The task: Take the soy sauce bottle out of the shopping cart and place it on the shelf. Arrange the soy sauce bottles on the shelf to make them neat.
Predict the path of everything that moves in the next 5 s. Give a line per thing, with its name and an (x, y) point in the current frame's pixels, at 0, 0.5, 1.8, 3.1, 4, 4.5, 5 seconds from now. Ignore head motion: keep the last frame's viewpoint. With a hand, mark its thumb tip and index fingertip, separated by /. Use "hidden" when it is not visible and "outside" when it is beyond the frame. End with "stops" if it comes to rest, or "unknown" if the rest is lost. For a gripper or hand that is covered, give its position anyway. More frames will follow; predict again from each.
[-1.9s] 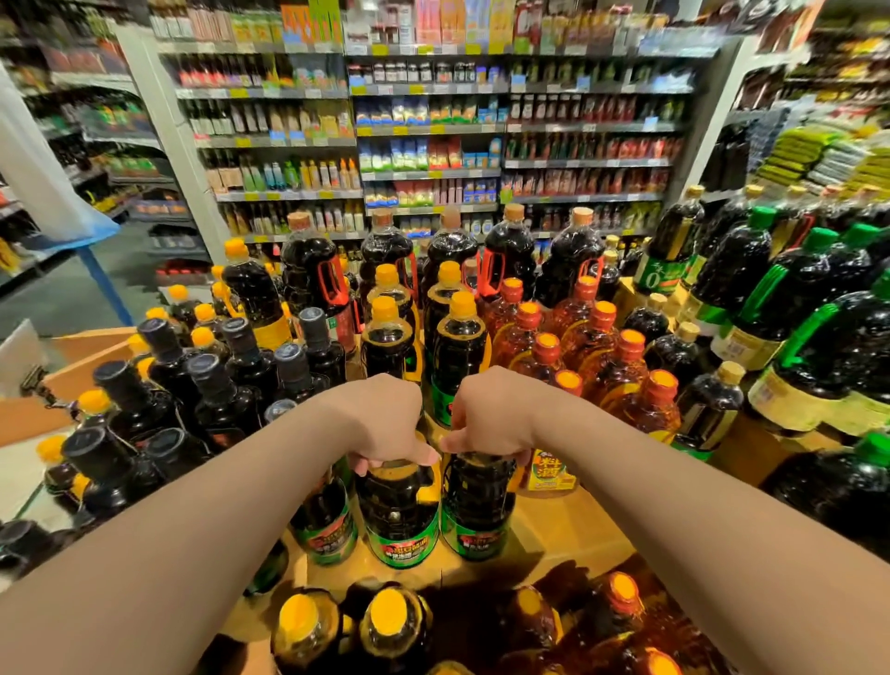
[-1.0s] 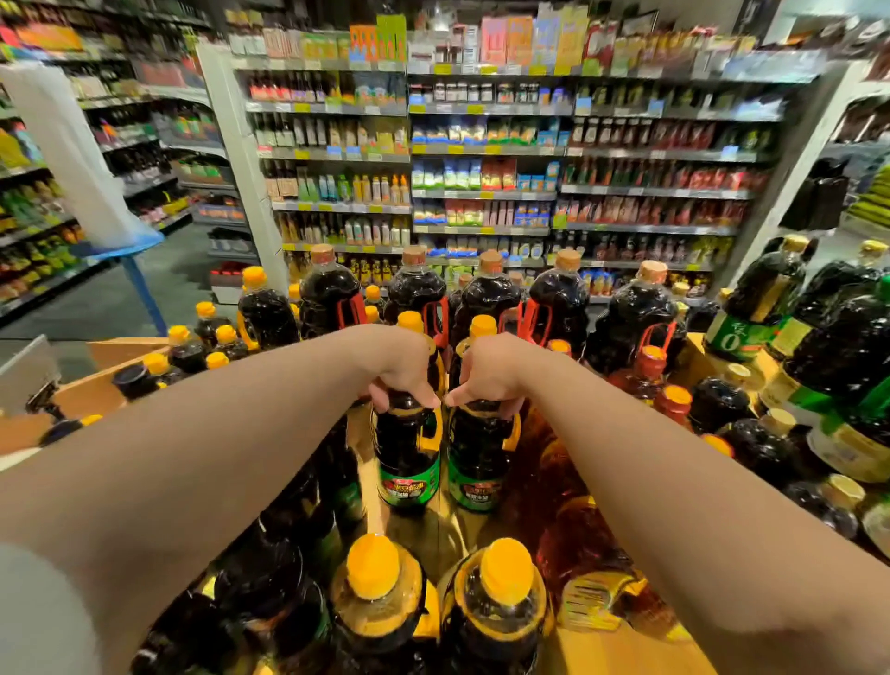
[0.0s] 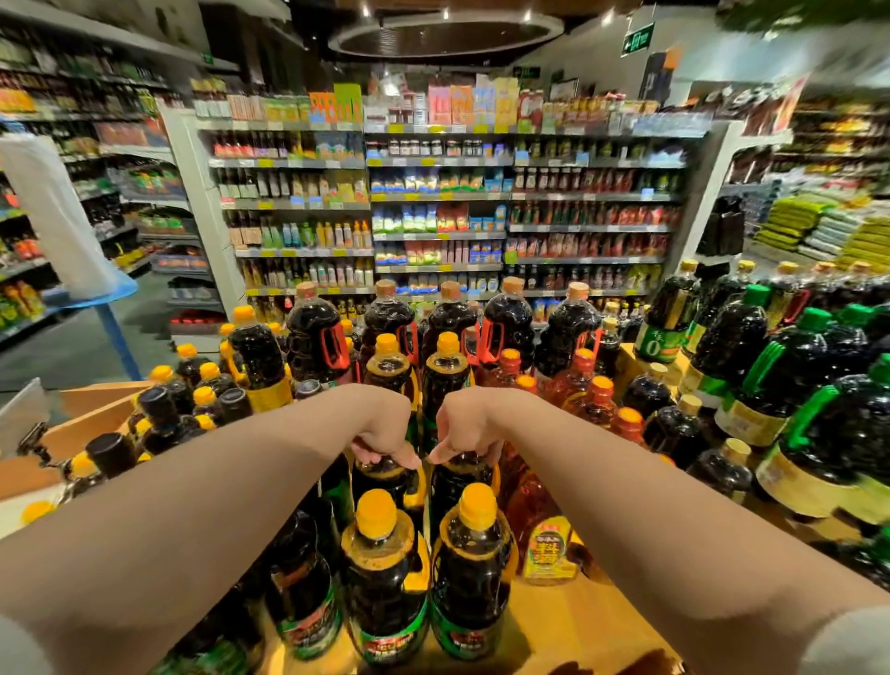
yellow-capped soy sauce jug: (389, 373) (389, 373) (390, 412) stops
yellow-capped soy sauce jug: (446, 373) (446, 373) (448, 414) (451, 405) stops
red-capped amber bottle: (542, 529) (542, 529) (542, 529) (542, 529) (556, 533) (561, 584) (567, 596)
red-capped amber bottle: (638, 522) (638, 522) (638, 522) (638, 522) (673, 538) (691, 586) (685, 600)
left hand: (420, 461)/(383, 450) (432, 461)/(382, 449) (418, 389)/(399, 380) (452, 370)/(412, 347) (604, 509)/(558, 463) (613, 559)/(559, 516) (632, 565)/(565, 522)
right hand: (435, 453)/(455, 442) (431, 457)/(447, 439) (421, 388)/(438, 379) (558, 383)/(579, 393) (625, 506)/(619, 475) (660, 549)/(640, 505) (663, 563)/(650, 524)

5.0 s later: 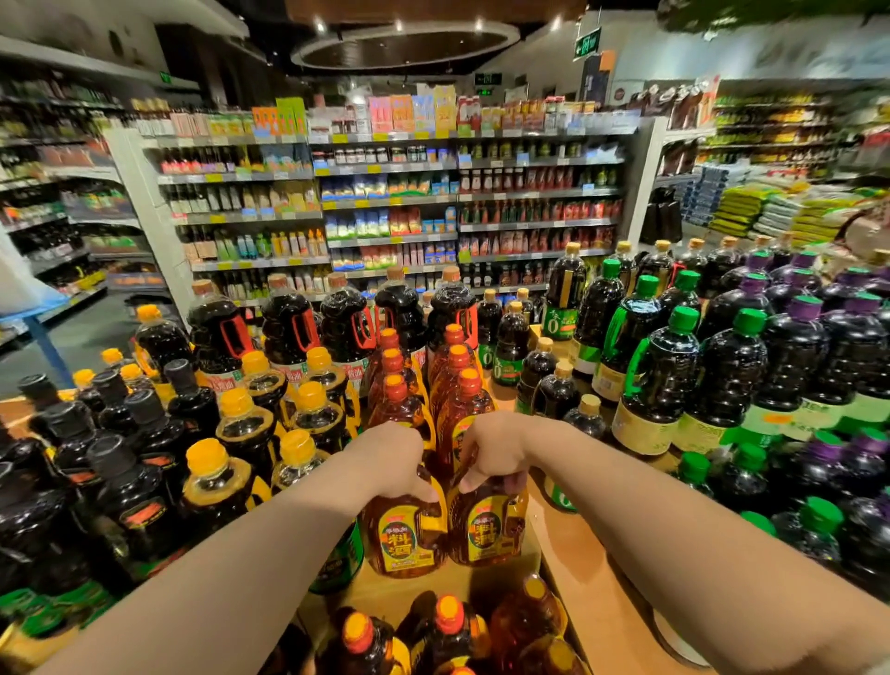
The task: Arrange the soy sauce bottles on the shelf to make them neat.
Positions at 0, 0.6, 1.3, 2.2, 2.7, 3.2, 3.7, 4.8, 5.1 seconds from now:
red-capped amber bottle: (400, 411) (402, 429) (402, 443) (397, 455) (399, 442) stops
red-capped amber bottle: (467, 406) (471, 425) (471, 436) (470, 447) (473, 439) stops
red-capped amber bottle: (395, 373) (395, 373) (395, 373) (395, 373) (399, 400) (398, 405) (399, 412) (398, 415) (397, 403)
red-capped amber bottle: (456, 369) (456, 369) (456, 369) (456, 369) (460, 391) (458, 398) (462, 406) (465, 410) (462, 401)
left hand: (443, 489)/(402, 464) (422, 386)/(391, 383) (424, 413)/(405, 407) (427, 434)/(392, 435) (416, 360)/(380, 360) (418, 378)/(403, 368) (419, 388)/(404, 377) (424, 391)/(400, 378) (413, 336)/(387, 309)
right hand: (460, 483)/(470, 458) (456, 382)/(467, 361) (443, 403)/(473, 392) (440, 428)/(475, 419) (432, 354)/(447, 348) (429, 373)/(448, 370) (435, 385)/(453, 385) (428, 393)/(453, 393) (433, 342)/(450, 344)

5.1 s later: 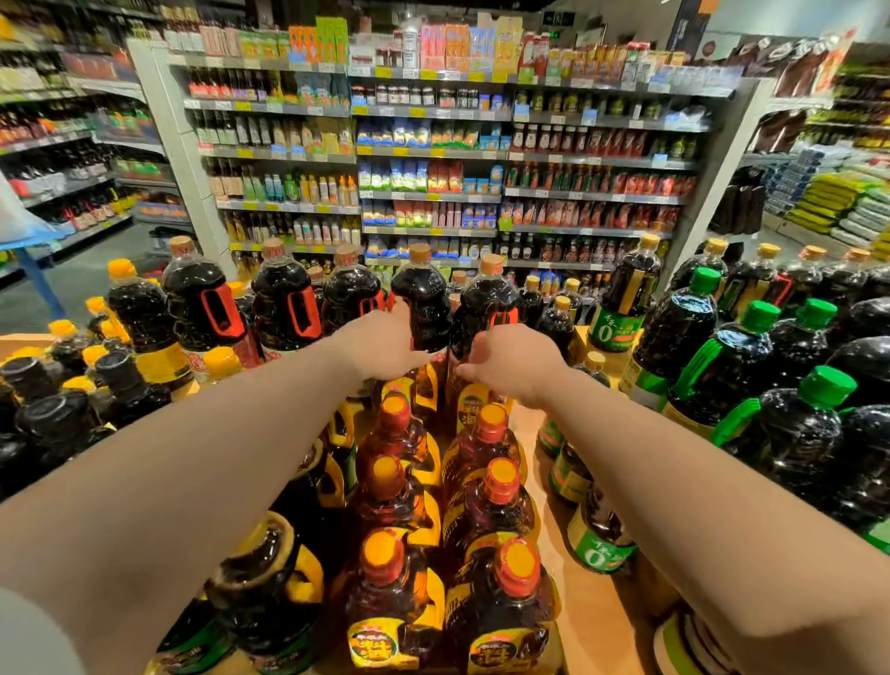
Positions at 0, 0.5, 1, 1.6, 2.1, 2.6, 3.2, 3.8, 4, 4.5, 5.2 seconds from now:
red-capped amber bottle: (410, 383) (409, 381) (409, 387) (403, 401) (406, 400) (397, 383) stops
left hand: (431, 352)/(401, 307) (425, 367)/(401, 331) (424, 378)/(403, 351) (428, 404)/(406, 368) (428, 405)/(409, 364) (414, 344)/(399, 322) (220, 508)/(175, 484) (128, 620)/(139, 508) (133, 616)/(146, 503) (136, 612)/(152, 497) (67, 668)/(93, 550)
right hand: (455, 365)/(477, 367) (452, 355)/(472, 346) (450, 361)/(473, 356) (447, 387)/(472, 377) (450, 392)/(474, 382) (430, 369)/(468, 360) (232, 538)/(254, 427) (186, 601)/(220, 487) (189, 603)/(220, 487) (201, 617)/(227, 485) (65, 669)/(116, 573)

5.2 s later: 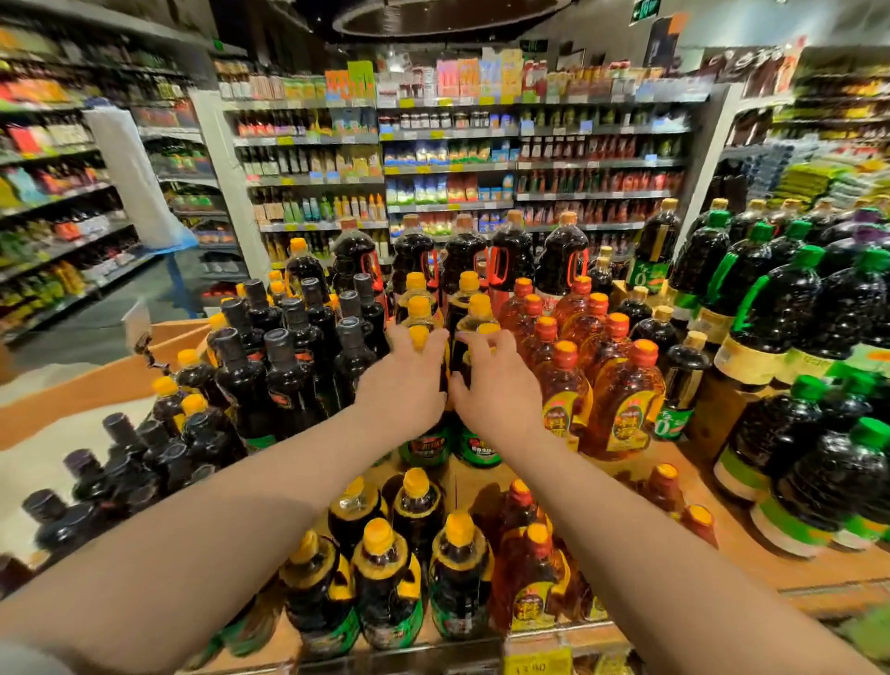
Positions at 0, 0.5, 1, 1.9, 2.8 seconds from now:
yellow-capped soy sauce jug: (387, 587) (386, 598) (386, 595) (385, 569) (385, 569)
red-capped amber bottle: (530, 582) (530, 582) (530, 582) (530, 582) (530, 601)
red-capped amber bottle: hidden (603, 553) (603, 553) (603, 553) (609, 576)
left hand: (437, 389)/(440, 332) (394, 578)/(386, 522) (409, 565)/(373, 543) (465, 552)/(415, 512) (554, 556)/(528, 540)
right hand: (454, 372)/(462, 335) (430, 551)/(444, 524) (419, 541)/(437, 522) (449, 506)/(464, 490) (600, 543)/(610, 530)

